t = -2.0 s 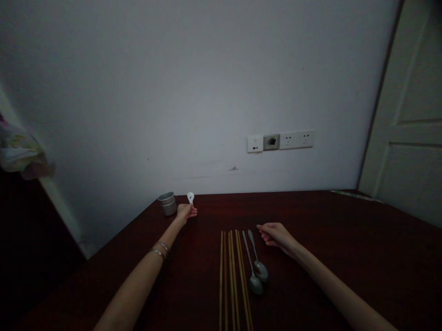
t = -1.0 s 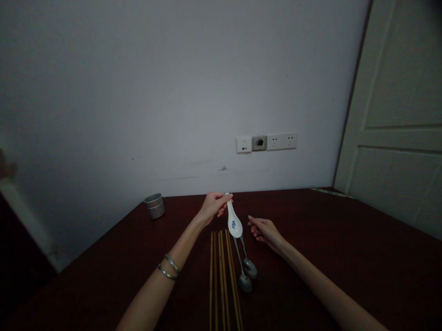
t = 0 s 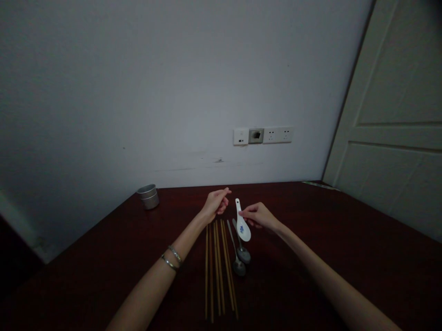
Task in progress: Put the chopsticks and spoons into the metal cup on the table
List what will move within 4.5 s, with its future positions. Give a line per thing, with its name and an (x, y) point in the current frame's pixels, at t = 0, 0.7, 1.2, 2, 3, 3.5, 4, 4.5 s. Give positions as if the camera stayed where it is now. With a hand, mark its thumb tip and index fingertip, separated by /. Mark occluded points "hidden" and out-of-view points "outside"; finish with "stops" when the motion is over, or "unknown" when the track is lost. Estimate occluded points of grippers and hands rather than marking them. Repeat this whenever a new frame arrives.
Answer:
white ceramic soup spoon: (242, 224) (246, 233) stops
metal cup: (148, 197) (148, 197) (148, 197) (148, 197) (148, 197) (148, 197) (157, 194) (165, 191)
left hand: (227, 190)/(231, 194) (198, 198)/(203, 200) (199, 200)/(204, 201) (203, 202)/(206, 203) (193, 203)/(196, 205) unknown
right hand: (239, 212)/(244, 220) (242, 225)/(249, 230) (242, 226)/(249, 231) (243, 227)/(247, 232) (258, 210)/(259, 217) stops

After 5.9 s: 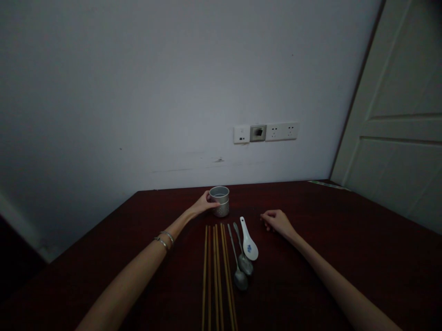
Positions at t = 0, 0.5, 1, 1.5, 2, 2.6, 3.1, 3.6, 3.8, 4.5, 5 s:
pair of wooden chopsticks: (207, 274) (207, 274) (207, 274) (208, 274) (209, 273) (205, 259) (227, 215) (230, 216) (232, 214) stops
left hand: (220, 205)/(217, 192) (213, 205)/(210, 191) (205, 232)/(203, 235) (210, 240)/(203, 246) (213, 239)/(207, 241) (211, 218)/(207, 226) (227, 183)/(223, 185) (232, 185)/(228, 187) (233, 181)/(231, 181) (236, 176)/(238, 176) (238, 177)/(239, 176)
right hand: (261, 216)/(262, 222) (261, 216)/(262, 221) (263, 215)/(263, 222) (263, 215)/(263, 222) (263, 216)/(263, 222) (258, 202)/(256, 208) (226, 205)/(223, 202) (226, 205)/(222, 207) (228, 205)/(223, 208) (232, 210)/(227, 216) (232, 209)/(226, 214)

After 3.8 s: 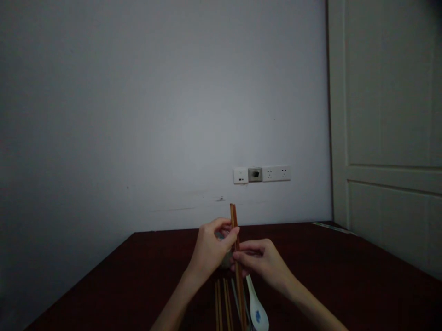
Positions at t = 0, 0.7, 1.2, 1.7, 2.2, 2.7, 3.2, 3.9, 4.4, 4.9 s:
pair of wooden chopsticks: (238, 267) (240, 267) (240, 267) (239, 266) (238, 268) (241, 275) stops
left hand: (238, 229)/(235, 228) (240, 226)/(241, 224) (242, 227)/(243, 225) (240, 226)/(240, 223) (240, 226)/(241, 227) (245, 235)/(249, 231) (249, 238)/(256, 240) (249, 239)/(257, 238) (248, 238)/(255, 241) (247, 237)/(254, 243)
right hand: (234, 256)/(229, 260) (238, 263)/(233, 269) (238, 261)/(232, 266) (237, 261)/(232, 267) (244, 256)/(237, 250) (240, 223)/(234, 210) (243, 223)/(236, 217) (243, 224)/(236, 220) (243, 223)/(237, 214) (243, 224)/(238, 220)

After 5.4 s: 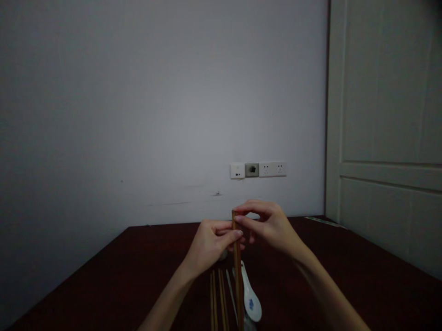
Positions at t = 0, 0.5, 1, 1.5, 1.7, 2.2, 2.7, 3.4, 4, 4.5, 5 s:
pair of wooden chopsticks: (238, 268) (238, 269) (236, 271) (235, 271) (235, 271) (233, 271) (226, 258) (223, 258) (223, 208) (216, 203) (214, 216)
left hand: (245, 231)/(248, 236) (245, 233)/(249, 237) (244, 234)/(251, 235) (243, 235)/(249, 241) (243, 236)/(248, 240) (241, 233)/(245, 238) (226, 219)/(228, 224) (225, 221)/(226, 220) (190, 215)/(197, 218) (186, 233)/(191, 238) (188, 234)/(191, 239)
right hand: (239, 219)/(233, 215) (240, 220)/(235, 217) (240, 220)/(234, 212) (240, 220)/(235, 217) (240, 219)/(235, 217) (247, 220)/(237, 203) (226, 250)/(221, 246) (221, 248)/(219, 246) (221, 200)/(222, 200) (214, 196)/(215, 196) (213, 210)/(214, 210)

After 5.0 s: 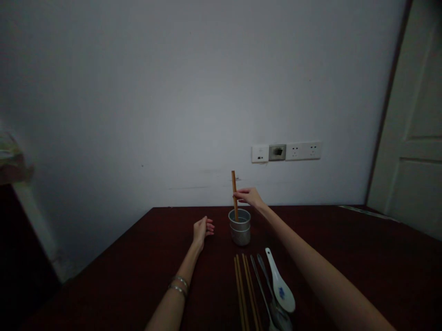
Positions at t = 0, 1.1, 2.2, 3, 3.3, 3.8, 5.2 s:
left hand: (208, 217)/(211, 222) (208, 218)/(212, 222) (209, 217)/(211, 222) (210, 218)/(213, 222) (211, 220)/(213, 223) (213, 233)/(213, 237) (242, 271)/(238, 274)
right hand: (234, 194)/(234, 195) (234, 204)/(235, 205) (235, 205)/(235, 205) (283, 231)/(280, 225) (296, 241)/(291, 231) (293, 243)/(287, 240) (294, 245)/(287, 244)

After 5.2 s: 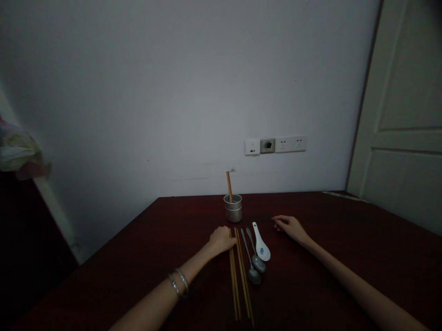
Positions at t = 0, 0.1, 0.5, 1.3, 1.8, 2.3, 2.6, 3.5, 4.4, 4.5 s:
pair of wooden chopsticks: (234, 271) (234, 271) (235, 262) (249, 221) stops
left hand: (233, 239)/(230, 242) (233, 240)/(230, 243) (236, 225)/(235, 227) (248, 188)/(244, 190) (250, 185)/(247, 191) stops
right hand: (276, 220)/(271, 220) (275, 221)/(272, 221) (276, 207)/(273, 205) (247, 204)/(241, 204) (247, 203)/(242, 205) (248, 203)/(240, 202) (248, 202)/(239, 202) (248, 204)/(239, 204) stops

